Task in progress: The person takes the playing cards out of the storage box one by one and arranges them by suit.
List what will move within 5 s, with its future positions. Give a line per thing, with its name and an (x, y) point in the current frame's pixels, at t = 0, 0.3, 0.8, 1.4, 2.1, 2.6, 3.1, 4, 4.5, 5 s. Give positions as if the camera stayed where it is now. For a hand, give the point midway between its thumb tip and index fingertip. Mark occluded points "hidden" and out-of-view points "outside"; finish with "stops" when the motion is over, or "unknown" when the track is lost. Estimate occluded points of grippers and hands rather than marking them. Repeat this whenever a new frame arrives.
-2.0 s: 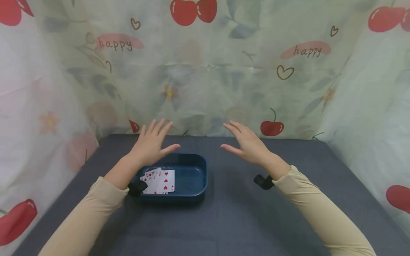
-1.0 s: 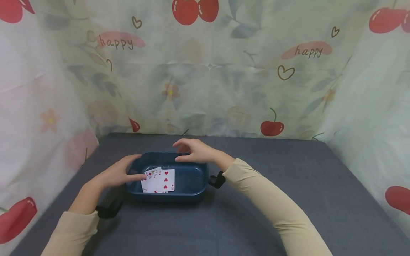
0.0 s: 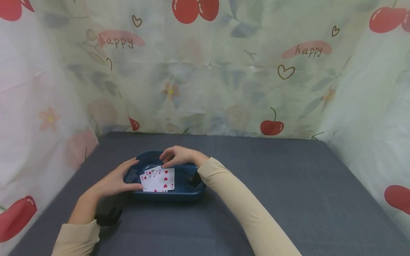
three of hearts card: (165, 178) (165, 178) (166, 179) (164, 174) (196, 145) (220, 143) (219, 149) (218, 154) stops
right hand: (164, 162) (165, 168) (166, 173) (166, 163) (198, 135) (221, 138) (221, 144) (224, 146) (214, 141) (182, 146)

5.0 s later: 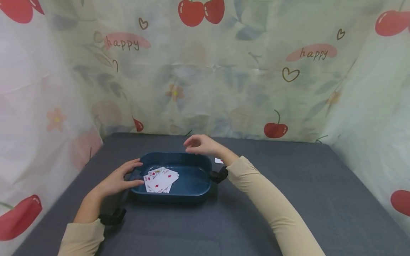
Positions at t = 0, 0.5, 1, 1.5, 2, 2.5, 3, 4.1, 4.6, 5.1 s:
two of diamonds card: (163, 181) (163, 181) (163, 181) (163, 180) (165, 177) (171, 160) (191, 149) (235, 147) (240, 154) (239, 156)
right hand: (186, 148) (166, 163) (164, 173) (165, 176) (169, 169) (176, 151) (197, 145) (239, 146) (244, 153) (242, 156)

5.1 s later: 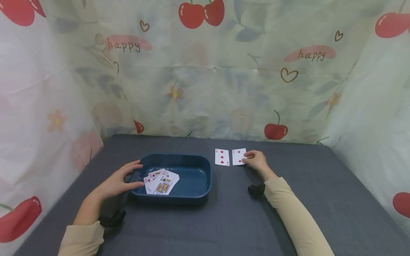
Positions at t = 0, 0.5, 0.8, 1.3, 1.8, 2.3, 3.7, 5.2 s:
king of spades card: (164, 187) (164, 187) (164, 187) (164, 187) (164, 187) (164, 187) (172, 181) (212, 146)
right hand: (242, 157) (243, 156) (239, 153) (210, 153) (177, 161) (166, 172) (169, 174) (214, 141)

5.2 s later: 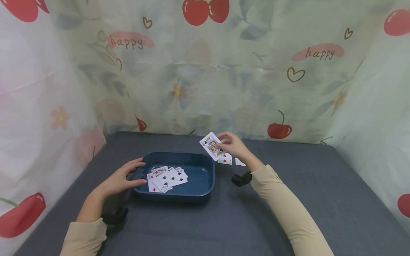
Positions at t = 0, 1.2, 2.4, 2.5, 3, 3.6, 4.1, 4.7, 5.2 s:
king of spades card: (213, 146) (260, 154) (260, 160) stops
right hand: (216, 140) (262, 151) (264, 155) (263, 153) (228, 146) (186, 154) (172, 162) (171, 174) (174, 177)

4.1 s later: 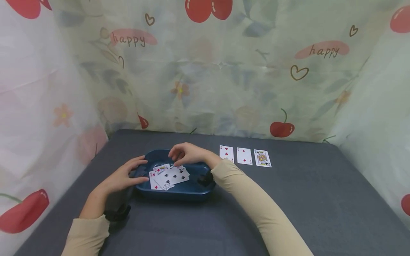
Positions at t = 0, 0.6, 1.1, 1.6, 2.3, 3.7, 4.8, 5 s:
five of spades card: (170, 177) (170, 177) (171, 177) (174, 177) (187, 154) (240, 148) (280, 156) (280, 157)
right hand: (174, 160) (173, 172) (176, 175) (175, 169) (189, 150) (243, 145) (281, 154) (281, 155)

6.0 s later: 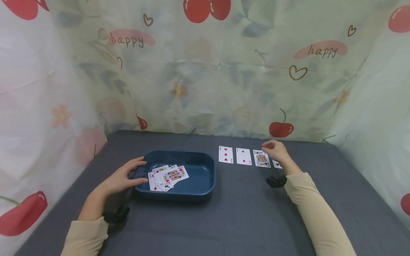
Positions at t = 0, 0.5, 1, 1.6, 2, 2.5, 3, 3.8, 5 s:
hearts face card: (174, 175) (174, 175) (174, 175) (174, 175) (174, 176) (176, 178) (176, 168) (210, 148) (227, 173)
right hand: (261, 146) (217, 144) (184, 154) (172, 168) (172, 172) (173, 173) (176, 158) (213, 144) (231, 169)

